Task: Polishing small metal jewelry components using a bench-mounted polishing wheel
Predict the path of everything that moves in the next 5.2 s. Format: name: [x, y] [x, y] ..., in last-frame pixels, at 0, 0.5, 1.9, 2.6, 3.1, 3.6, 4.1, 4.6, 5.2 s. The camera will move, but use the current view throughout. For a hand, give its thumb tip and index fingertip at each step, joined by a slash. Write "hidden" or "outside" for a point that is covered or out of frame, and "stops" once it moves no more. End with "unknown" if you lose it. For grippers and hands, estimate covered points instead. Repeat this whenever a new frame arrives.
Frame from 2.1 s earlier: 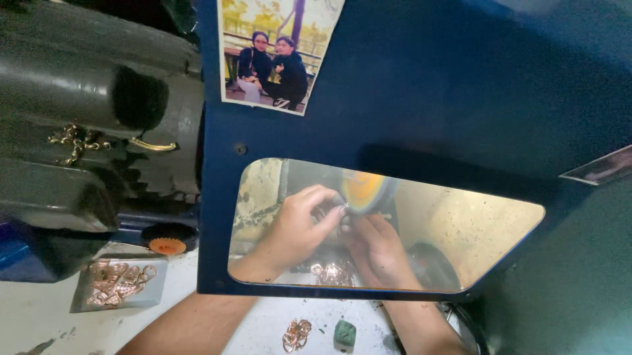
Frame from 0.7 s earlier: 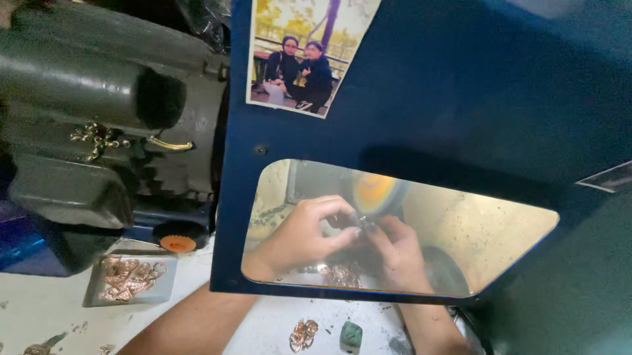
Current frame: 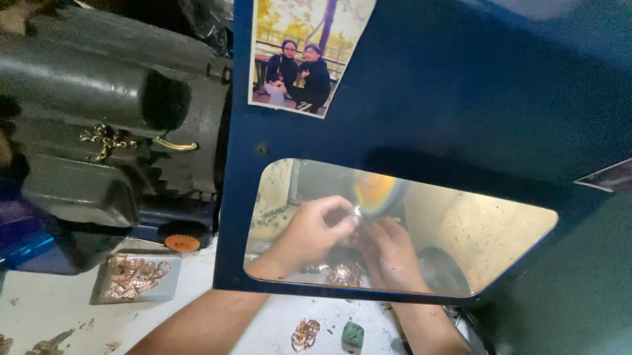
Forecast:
small metal jewelry link: [358, 212] [362, 222] [362, 225] [360, 216] [358, 213] [359, 211] [358, 221] [358, 212] [356, 208]
left hand: [356, 218]/[355, 225] [361, 219]/[362, 214] [361, 229]/[361, 225] [359, 220]/[358, 220] [358, 212]/[360, 212] [358, 213]/[362, 213] [353, 224]/[351, 227] [356, 210]/[361, 215] [353, 204]/[354, 215]
right hand: [363, 220]/[356, 222] [360, 226]/[363, 220] [364, 231]/[368, 231] [366, 225]/[359, 224] [368, 221]/[366, 227] [367, 221]/[359, 223] [364, 230]/[360, 227] [366, 216]/[368, 228] [362, 217]/[347, 219]

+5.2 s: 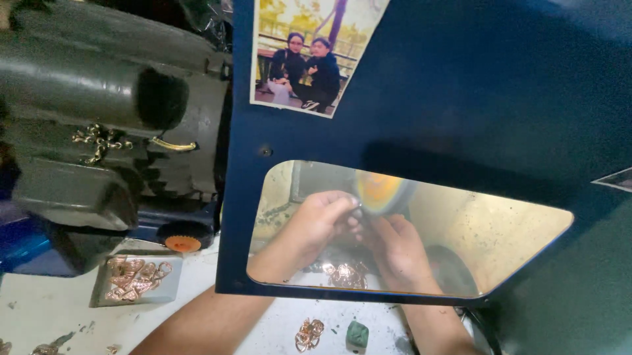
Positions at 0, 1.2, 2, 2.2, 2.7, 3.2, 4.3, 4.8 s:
small metal jewelry link: hidden hidden hidden hidden [321, 325] [369, 243] [366, 218] [364, 215]
left hand: [358, 203]/[359, 214] [366, 210]/[370, 209] [356, 202]/[357, 214] [356, 201]/[357, 213] [357, 208]/[353, 219] [372, 240]/[372, 227] [362, 217]/[361, 207] [362, 210]/[361, 203]
right hand: [367, 215]/[351, 218] [370, 219]/[369, 226] [372, 272]/[375, 270] [391, 283]/[390, 281] [330, 325]/[324, 320] [366, 252]/[366, 241] [371, 217]/[364, 213] [368, 209]/[370, 211]

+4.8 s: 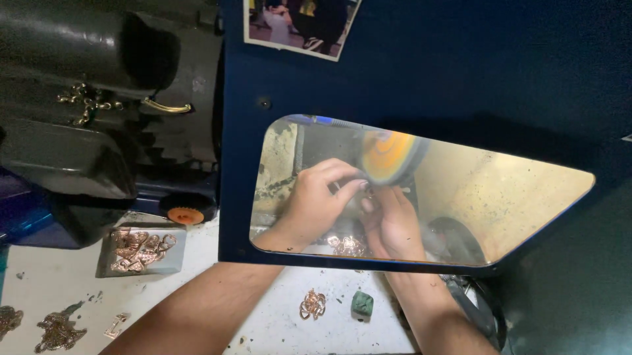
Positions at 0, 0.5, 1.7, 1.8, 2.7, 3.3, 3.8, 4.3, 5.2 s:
small metal jewelry link: [367, 187] [376, 191] [366, 190] [368, 189] [370, 187] [368, 191] [363, 184] [363, 205] [368, 187]
left hand: [366, 181]/[365, 174] [369, 187]/[371, 183] [362, 190]/[370, 186] [360, 189]/[369, 185] [369, 191]/[368, 182] [365, 193]/[369, 191] [364, 184]/[363, 178] [365, 201]/[371, 190] [365, 186]/[366, 178]
right hand: [372, 182]/[374, 184] [376, 191]/[380, 197] [364, 193]/[355, 186] [360, 193]/[353, 189] [376, 190]/[370, 189] [371, 194]/[373, 201] [369, 190]/[376, 196] [358, 206]/[353, 205] [361, 200]/[364, 202]

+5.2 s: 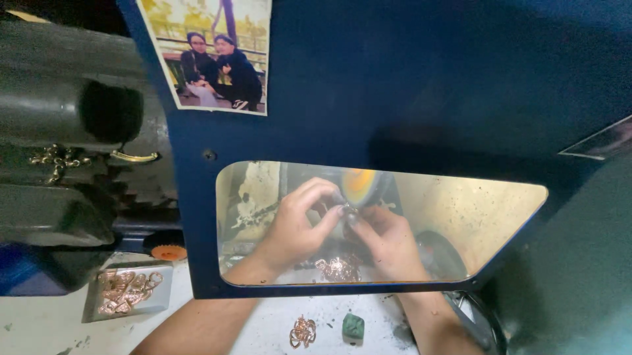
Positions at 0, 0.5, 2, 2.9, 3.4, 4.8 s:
right hand: [344, 222]/[348, 223] [349, 217]/[350, 215] [351, 211]/[354, 213] [350, 204]/[349, 198] [353, 217]/[350, 219] [353, 218]/[350, 209]

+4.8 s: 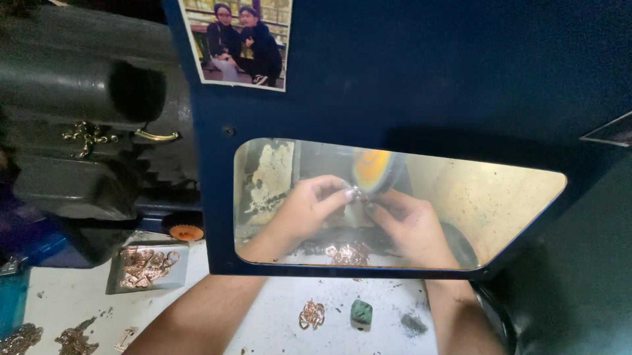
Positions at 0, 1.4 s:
right hand: [365, 207]/[363, 198] [360, 193]/[356, 190]

